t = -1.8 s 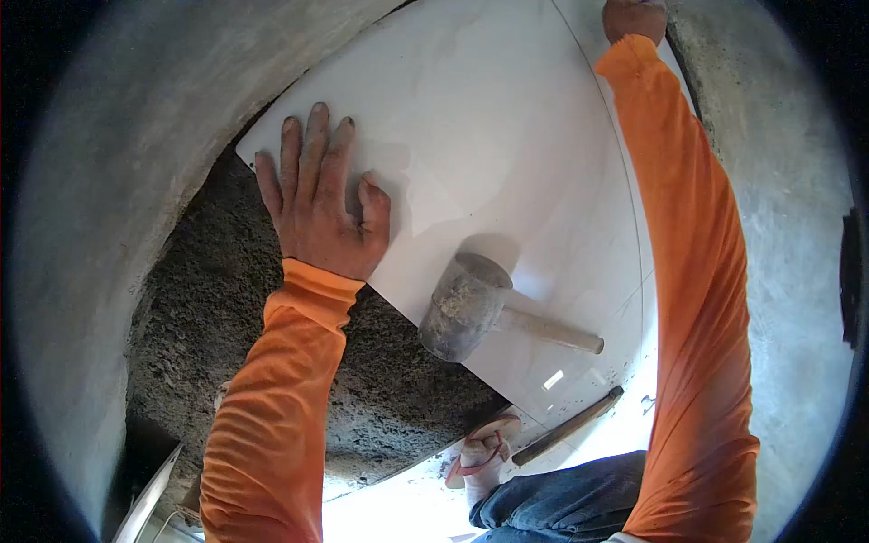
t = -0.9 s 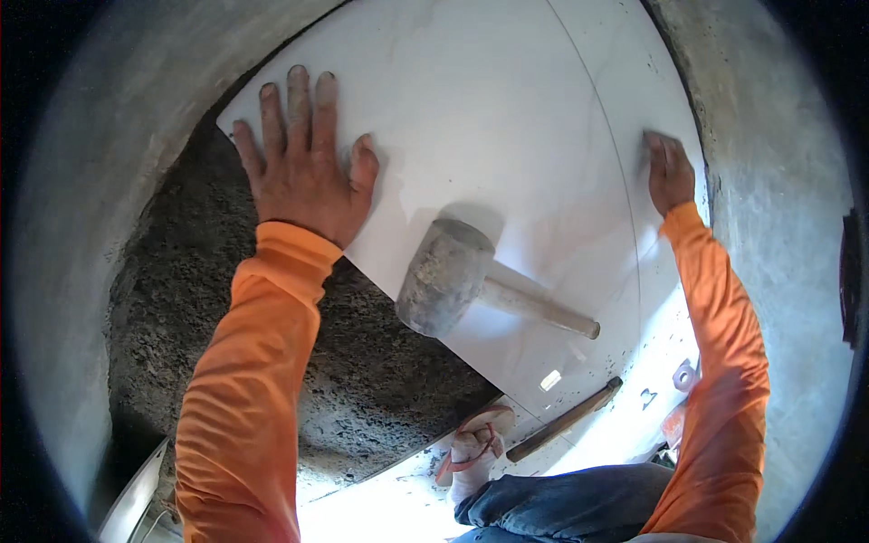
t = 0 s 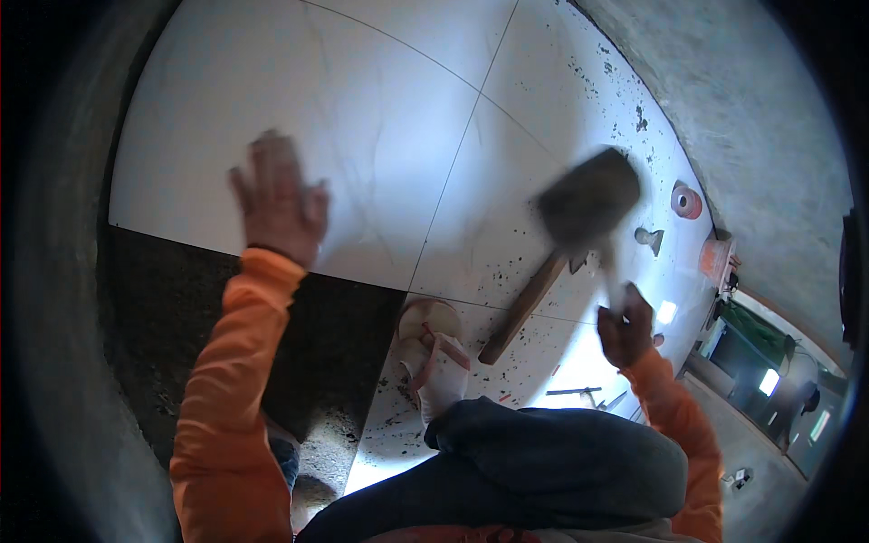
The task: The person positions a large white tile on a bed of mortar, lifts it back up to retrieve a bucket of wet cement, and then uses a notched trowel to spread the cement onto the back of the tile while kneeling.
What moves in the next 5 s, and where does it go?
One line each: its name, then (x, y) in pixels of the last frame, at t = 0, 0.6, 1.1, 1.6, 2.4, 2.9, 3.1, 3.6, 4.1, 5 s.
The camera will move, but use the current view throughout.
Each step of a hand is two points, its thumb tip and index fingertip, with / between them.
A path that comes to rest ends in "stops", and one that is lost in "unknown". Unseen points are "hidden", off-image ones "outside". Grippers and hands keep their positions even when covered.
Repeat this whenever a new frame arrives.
rubber mallet with wooden handle: (597, 224) (664, 272) (607, 257) (604, 276) (589, 300) (568, 340) stops
left hand: (317, 184)/(289, 138) (466, 181)/(464, 127) (472, 189)/(474, 133) (523, 25)/outside (180, 103)/(152, 88) (294, 199)/(273, 151) (401, 311)/(409, 262) (395, 333)/(410, 289) unknown
right hand: (600, 309)/(610, 303) (612, 327)/(611, 334) (579, 324)/(581, 331) (580, 341)/(584, 348) (552, 347)/(554, 356) (529, 365)/(523, 376) (525, 364)/(521, 372) (525, 359)/(520, 366) (527, 354)/(526, 360) (550, 330)/(550, 337)

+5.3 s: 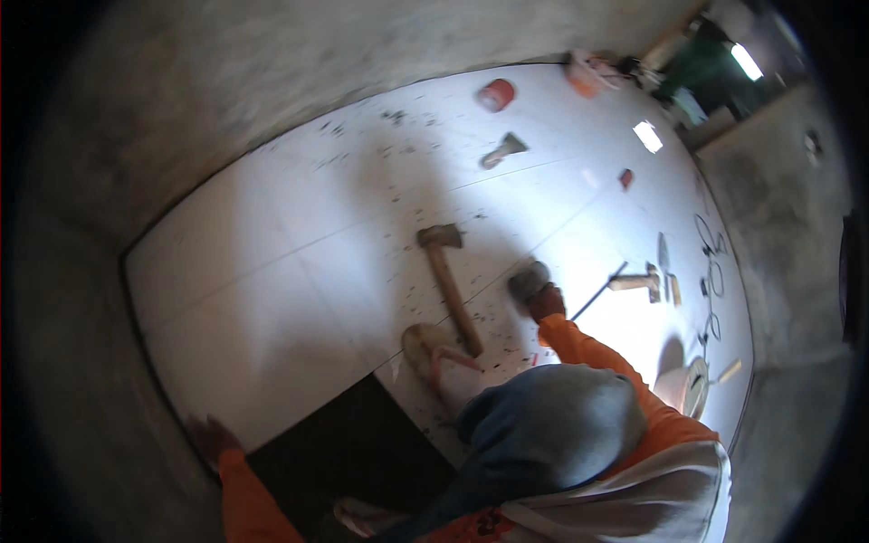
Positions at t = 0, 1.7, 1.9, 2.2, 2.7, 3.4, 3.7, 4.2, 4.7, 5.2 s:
large white tile: (244, 292) (244, 292) (244, 292) (244, 292) (244, 292) (235, 371) (236, 373) (234, 366) (219, 340) (213, 342)
rubber mallet with wooden handle: (532, 288) (561, 372) stops
right hand: (523, 296)/(535, 290) (578, 443)/(575, 456) (512, 409)/(517, 401) (388, 409)/(392, 393) (355, 373)/(365, 377) (360, 365)/(355, 380) (360, 365)/(358, 377) (352, 370)/(352, 385) stops

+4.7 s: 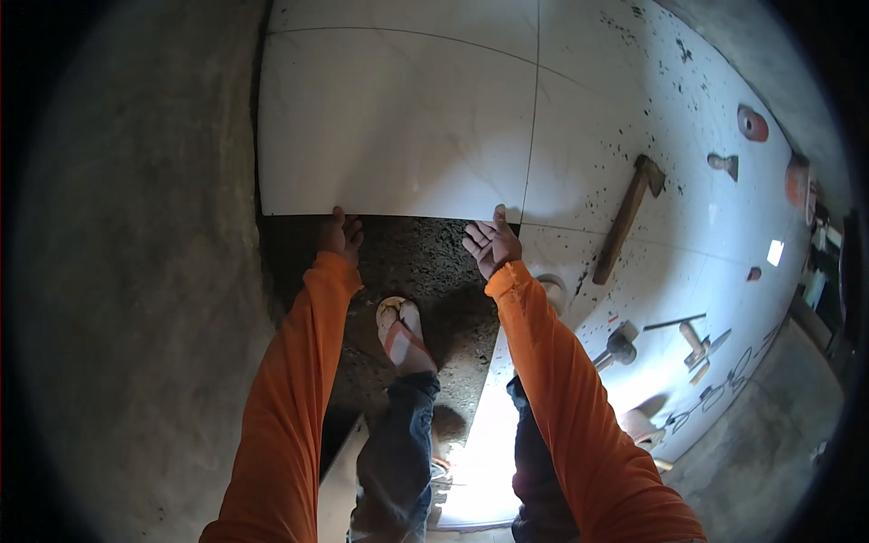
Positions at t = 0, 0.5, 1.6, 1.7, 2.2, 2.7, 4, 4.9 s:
large white tile: (401, 88) (384, 96) (358, 196) (371, 201) (367, 256) (369, 270) (368, 241) (364, 243)
left hand: (337, 207)/(343, 210) (337, 207)/(347, 213) (338, 269)/(350, 269) (340, 276)/(351, 276) (350, 332)/(359, 331) (359, 342)/(371, 337) (365, 349)/(379, 337) (365, 358)/(378, 349)
right hand: (503, 205)/(482, 214) (499, 211)/(484, 212) (488, 274)/(476, 278) (487, 283)/(475, 286) (477, 336)/(469, 334) (473, 324)/(473, 307) (386, 41)/(417, 42) (400, 34)/(436, 43)

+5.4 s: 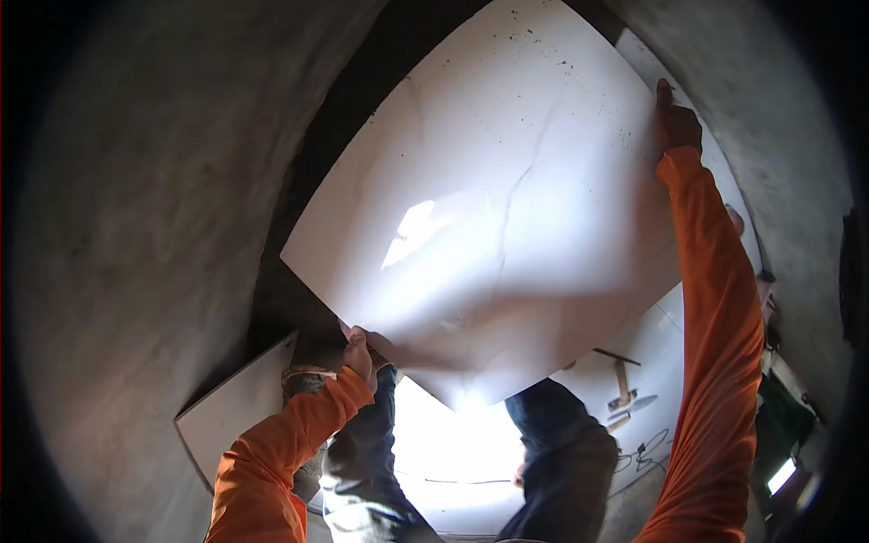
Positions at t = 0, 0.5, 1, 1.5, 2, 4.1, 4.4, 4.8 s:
large white tile: (496, 204) (509, 424) outside outside outside outside outside outside
left hand: (358, 332)/(377, 335) (204, 343)/(218, 337) unknown
right hand: (657, 87)/(662, 119) (684, 335)/(678, 325) (549, 497)/(536, 499) outside/(461, 541) outside outside outside outside

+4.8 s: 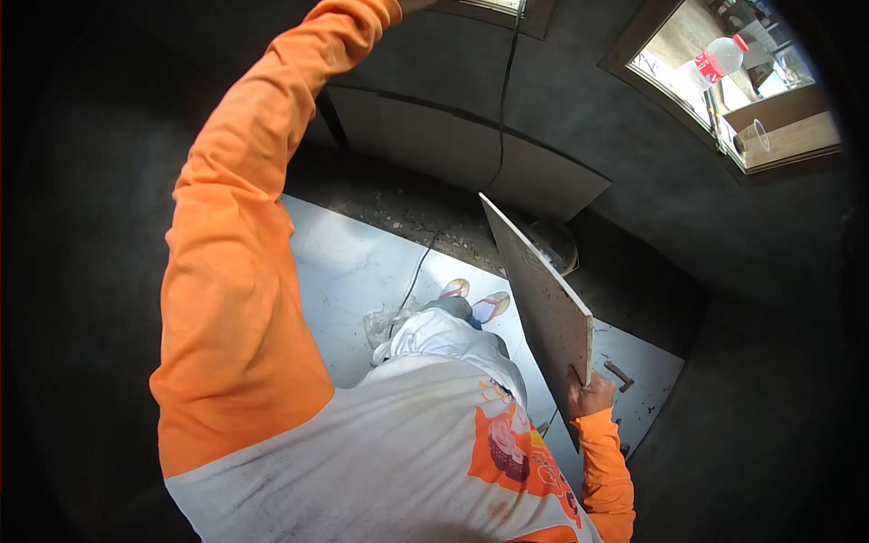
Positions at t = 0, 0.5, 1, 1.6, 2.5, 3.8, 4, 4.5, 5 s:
large white tile: (543, 319) (559, 323) (566, 316) (523, 280) (504, 320) (451, 441) (452, 439) (464, 440) (457, 407)
bucket of crumbly sand mortar: outside outside outside outside outside (423, 308) (451, 313) (462, 318) (462, 318)
left hand: outside outside outside outside outside (424, 303)/(416, 306) (445, 315)/(439, 319) (421, 282)/(418, 283) (459, 349)/(470, 329)
right hand: (574, 368)/(579, 373) (572, 386)/(579, 394) (538, 359)/(547, 385) (503, 288)/(509, 305) (473, 353)/(478, 366) (426, 478)/(422, 495) (429, 481)/(427, 489) (437, 474)/(445, 473) (452, 446)/(458, 445)

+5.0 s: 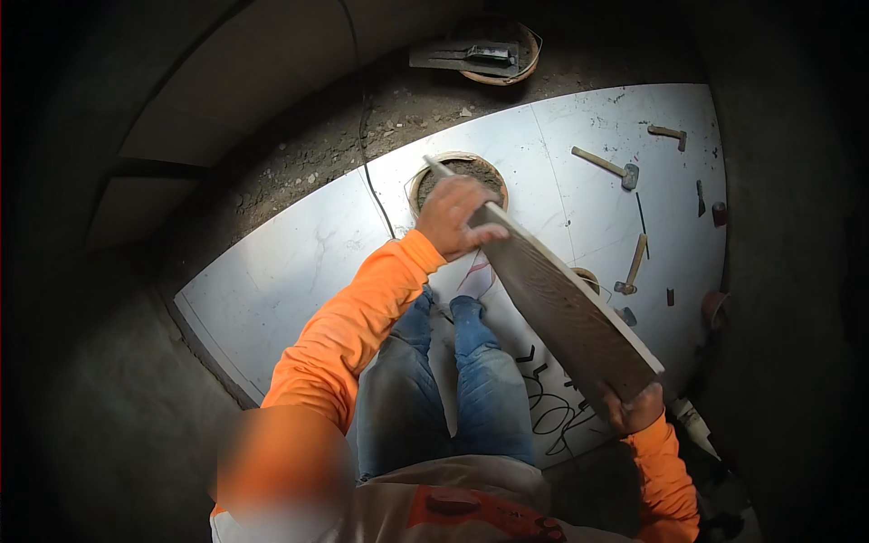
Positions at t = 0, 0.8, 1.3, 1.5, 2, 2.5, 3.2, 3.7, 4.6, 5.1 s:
large white tile: (557, 305) (424, 193) (431, 200) (432, 207) (466, 206) (477, 210) stops
trowel with yellow handle: (561, 357) (561, 357) (561, 357) (561, 357) (561, 357) (561, 357) (561, 357) (561, 357) (578, 330) (572, 343)
left hand: (504, 241)/(493, 198) (330, 227)/(346, 227) (341, 216)/(350, 219) (340, 212)/(351, 223) (341, 213)/(343, 224) (368, 384)/(362, 383) (465, 447)/(444, 432) (316, 267)/(297, 265) (426, 295)/(428, 287) (436, 277)/(438, 268)
right hand: (606, 384)/(612, 376) (419, 137)/(426, 113) (412, 132)/(414, 104) (402, 135)/(406, 106) (513, 323)/(524, 329) (508, 381)/(513, 373) (567, 336)/(568, 343) (563, 348)/(574, 348) (570, 340)/(575, 339) (560, 352)/(568, 349)

